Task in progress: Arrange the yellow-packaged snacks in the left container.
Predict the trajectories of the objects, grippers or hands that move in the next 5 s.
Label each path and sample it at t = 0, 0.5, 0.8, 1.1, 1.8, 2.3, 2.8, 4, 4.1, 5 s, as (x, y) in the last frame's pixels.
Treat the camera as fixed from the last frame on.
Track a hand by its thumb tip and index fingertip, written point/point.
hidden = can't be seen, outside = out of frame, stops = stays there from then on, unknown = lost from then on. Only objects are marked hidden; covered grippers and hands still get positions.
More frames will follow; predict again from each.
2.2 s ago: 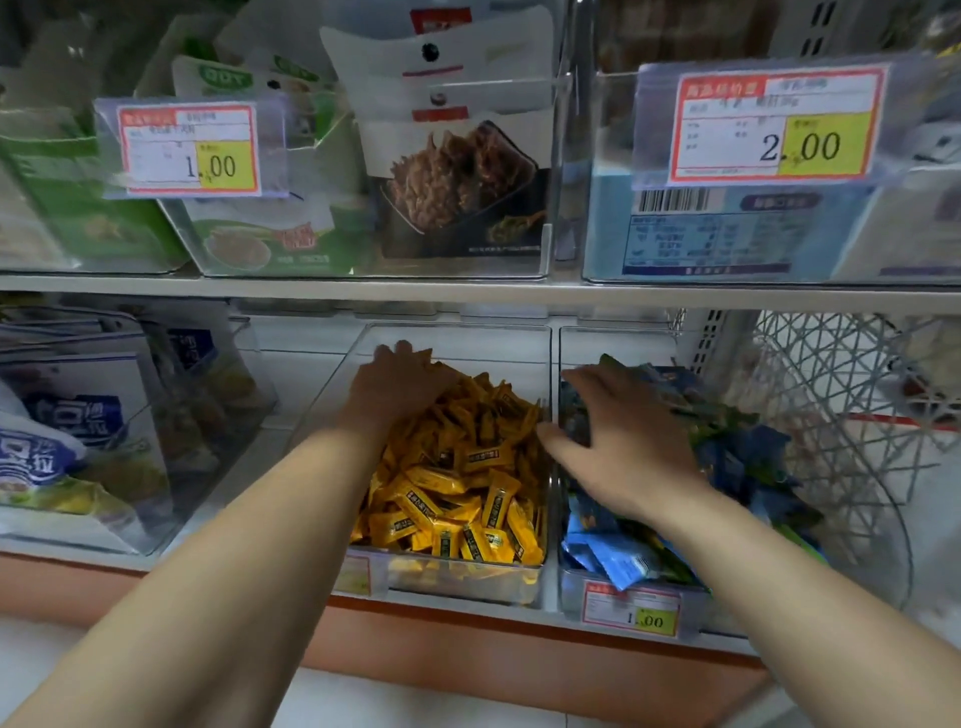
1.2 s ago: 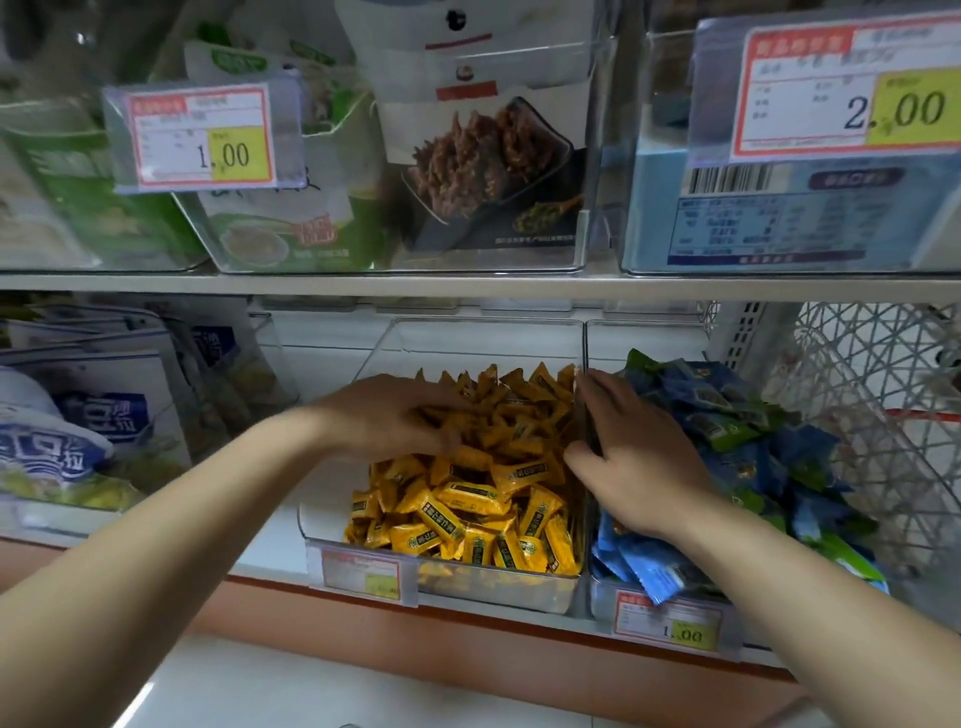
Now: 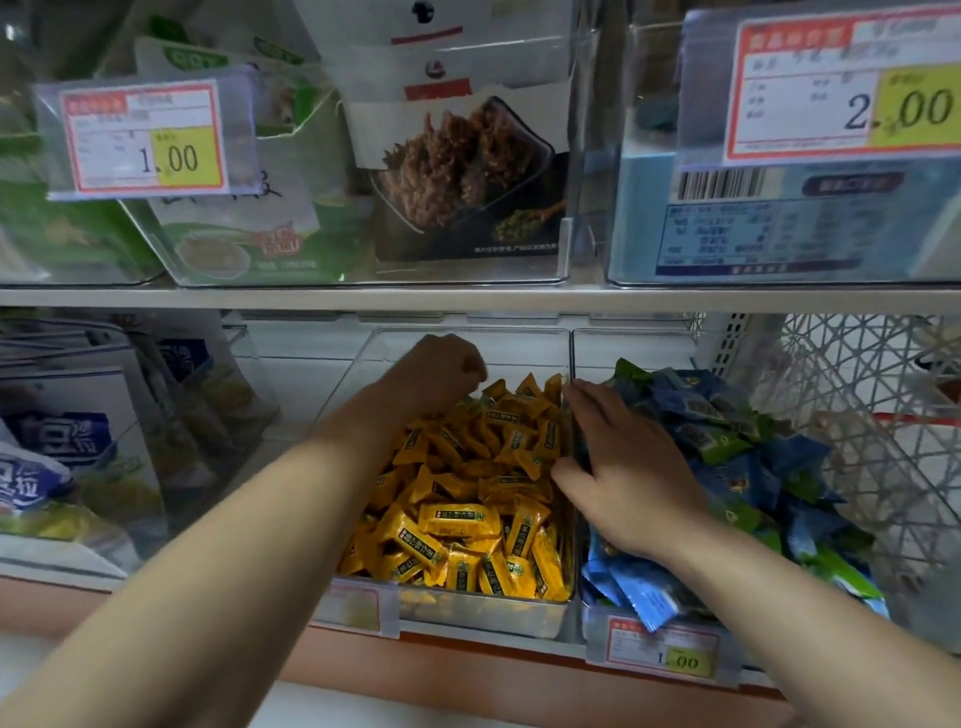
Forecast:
blue-green snack packet: hidden (501, 389) (519, 394) (646, 397) hidden hidden hidden hidden hidden hidden
blue-green snack packet: hidden hidden hidden hidden hidden (460, 369) (527, 438) hidden hidden hidden
pile of yellow snack packets: (473, 492) (470, 498) (470, 498) (470, 498) (470, 498) (470, 498) (470, 498) (467, 497) (469, 499) (501, 483)
left hand: (477, 376)/(480, 376) (482, 387)/(483, 378) (498, 395)/(499, 380) (473, 387)/(473, 382) (465, 399)/(441, 401) (452, 355)/(453, 354) (434, 443)/(429, 436) (295, 458)/(311, 422) stops
right hand: (550, 453)/(560, 375) (548, 454)/(559, 375) (524, 417)/(540, 356) (623, 396)/(615, 384) (612, 435)/(626, 389) (583, 430)/(591, 374) (535, 430)/(529, 406) (349, 471)/(384, 407) (350, 470)/(380, 417) (452, 398)/(451, 386)

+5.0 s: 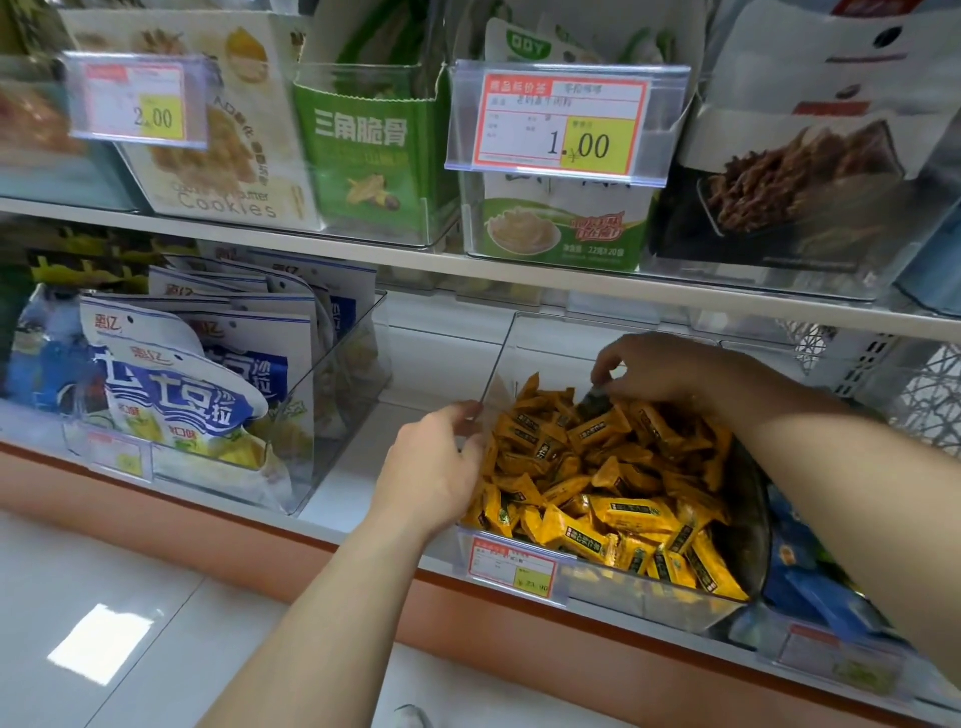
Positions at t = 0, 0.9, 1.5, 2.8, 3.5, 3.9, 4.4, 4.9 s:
blue-green snack packet: (595, 404) (867, 435) hidden hidden hidden hidden hidden hidden
left hand: (478, 429)/(481, 399) (615, 443)/(606, 403) (642, 479)/(610, 441) (472, 447)/(483, 427) (468, 445)/(478, 421) (544, 431)/(546, 393) (607, 438)/(569, 446) (563, 390)/(587, 410)
right hand: (597, 391)/(590, 379) (839, 447)/(834, 411) (688, 416)/(669, 397) (489, 451)/(494, 437) (568, 371)/(573, 351) (575, 472)/(578, 448) (573, 489)/(576, 405) (573, 432)/(558, 386)

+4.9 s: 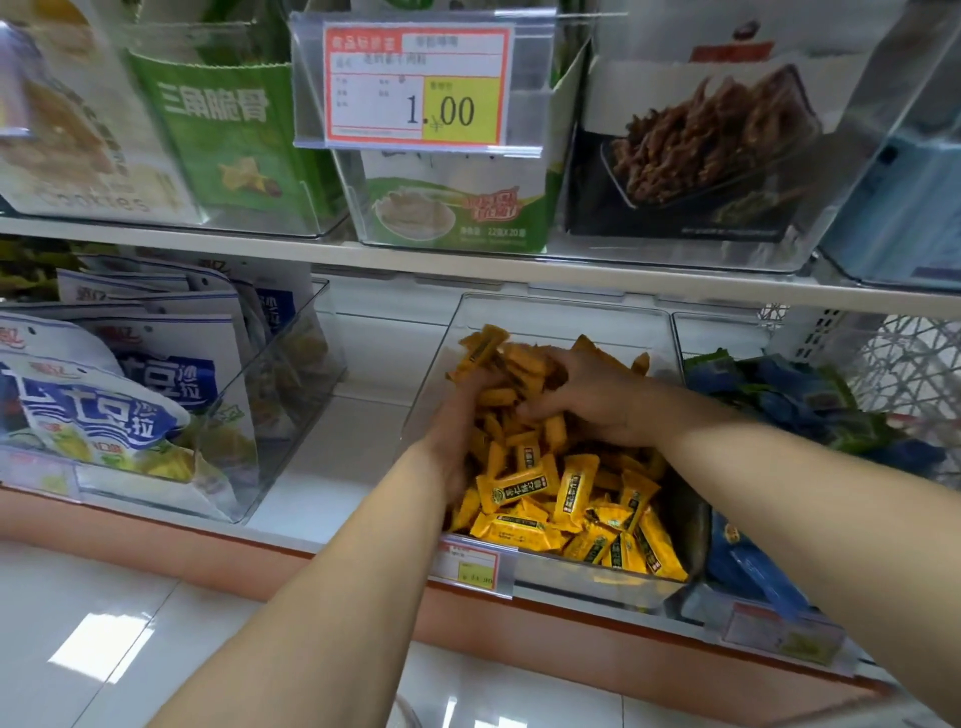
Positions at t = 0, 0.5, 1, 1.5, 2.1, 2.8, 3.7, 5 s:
blue-green snack packet: hidden hidden hidden hidden hidden (611, 401) hidden (816, 407)
pile of yellow snack packets: (556, 458) (552, 463) (558, 451) (560, 454) (561, 458) (581, 466) (579, 465) (581, 457)
left hand: (509, 376)/(537, 394) (484, 338)/(519, 357) (656, 461)/(634, 453) (634, 438)/(572, 378) (646, 451)/(590, 394) (606, 403)/(603, 373) (558, 423)/(543, 372) (643, 472)/(641, 435)
right hand: (521, 419)/(507, 371) (574, 365)/(547, 349) (681, 464)/(667, 414) (676, 460)/(676, 391) (677, 461)/(680, 386) (677, 461)/(679, 387) (654, 414)/(640, 366) (829, 423)/(809, 404)

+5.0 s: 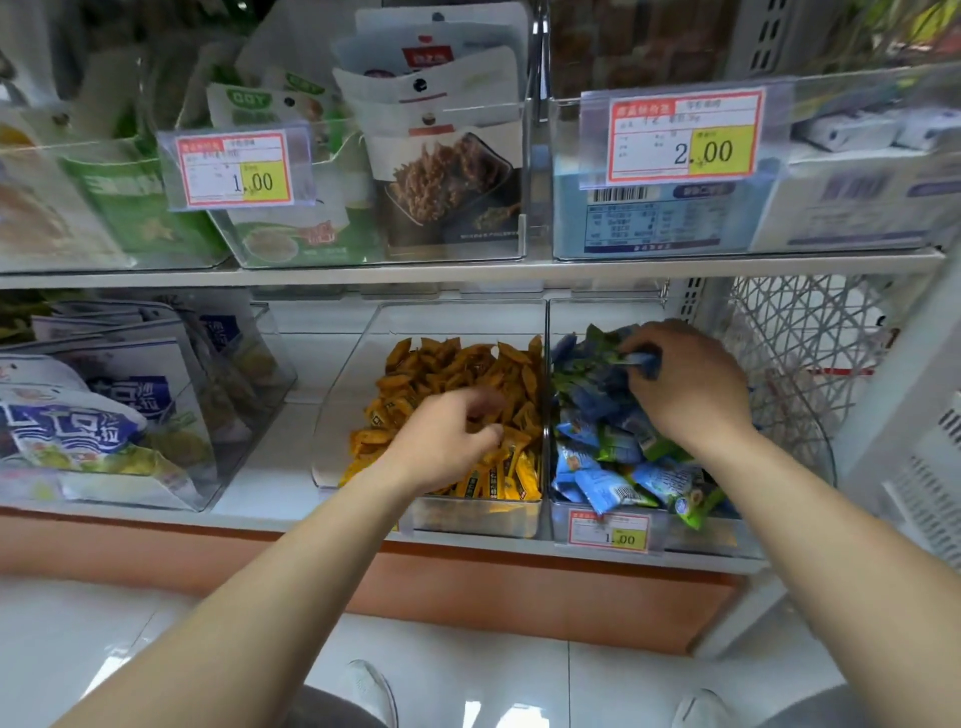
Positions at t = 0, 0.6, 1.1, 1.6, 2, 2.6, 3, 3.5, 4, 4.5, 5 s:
blue-green snack packet: hidden hidden hidden hidden hidden hidden hidden hidden (434, 416) (453, 385) (621, 354)
left hand: (504, 423)/(507, 396) (463, 405)/(432, 402) (495, 430)/(471, 431) (501, 459)/(458, 395) (508, 462)/(470, 398) (513, 450)/(491, 404) (514, 449)/(507, 405) (444, 376)/(426, 333) (441, 425)/(446, 401) (454, 358)/(443, 359) (514, 415)/(520, 406)
right hand: (634, 368)/(619, 355) (520, 433)/(527, 365) (522, 432)/(527, 365) (522, 432)/(527, 365) (522, 433)/(527, 364) (521, 435)/(525, 359) (522, 436)/(526, 359) (523, 434)/(526, 360) (523, 434)/(528, 360) (501, 414)/(508, 344) (631, 363)/(618, 351)

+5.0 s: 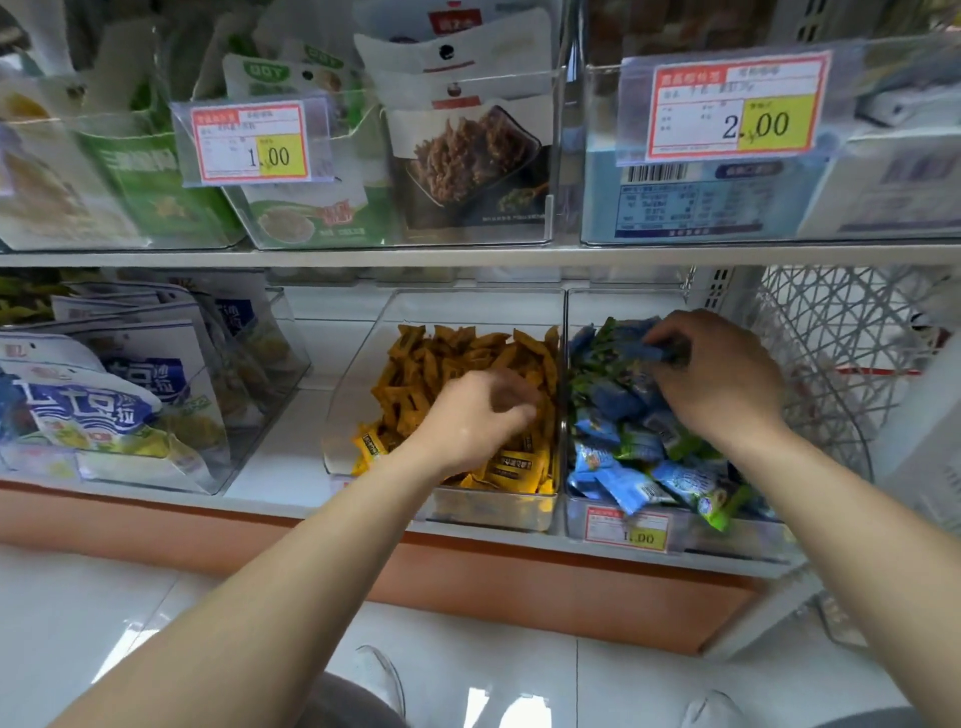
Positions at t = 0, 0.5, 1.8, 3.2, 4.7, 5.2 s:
pile of yellow snack packets: (466, 405) (460, 407) (468, 408) (478, 425) (468, 410) (466, 408)
left hand: (531, 407)/(538, 398) (519, 445)/(516, 413) (527, 443)/(521, 400) (511, 355)/(513, 332) (539, 403)/(539, 403) (534, 407)/(540, 394)
right hand: (655, 357)/(642, 343) (531, 420)/(537, 358) (546, 421)/(539, 354) (527, 362)/(528, 341) (551, 384)/(562, 334) (551, 381)/(562, 332)

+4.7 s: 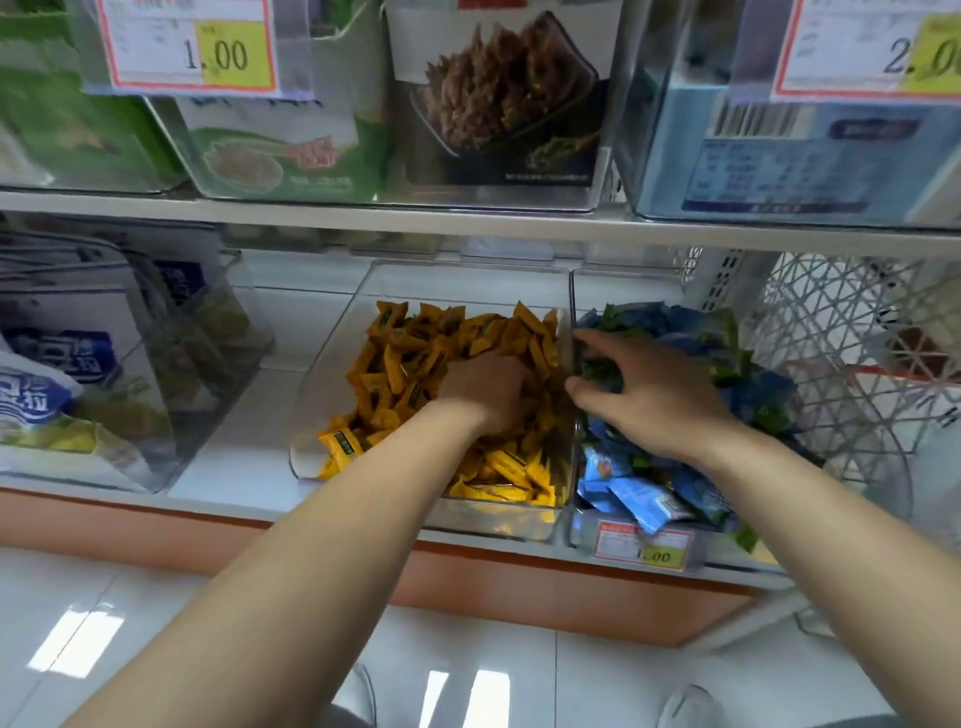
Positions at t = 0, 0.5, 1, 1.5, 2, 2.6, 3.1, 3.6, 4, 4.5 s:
blue-green snack packet: hidden hidden (525, 365) (670, 350) hidden hidden hidden hidden hidden hidden
pile of yellow snack packets: (458, 402) (457, 400) (468, 417) (468, 417) (429, 401) (439, 410) (438, 409) (448, 403) (452, 407) (449, 411)
left hand: (537, 396)/(535, 396) (531, 401)/(538, 387) (493, 346)/(504, 330) (401, 393)/(398, 358) (312, 405)/(317, 386) (307, 406)/(319, 384) (309, 406)/(322, 384) stops
right hand: (562, 380)/(571, 322) (561, 377)/(571, 320) (533, 358)/(538, 314) (671, 348)/(651, 328) (365, 435)/(355, 419) (432, 429)/(429, 386) (344, 440)/(340, 411) (338, 491)/(359, 423) (370, 475)/(398, 420) (366, 402)/(365, 380)

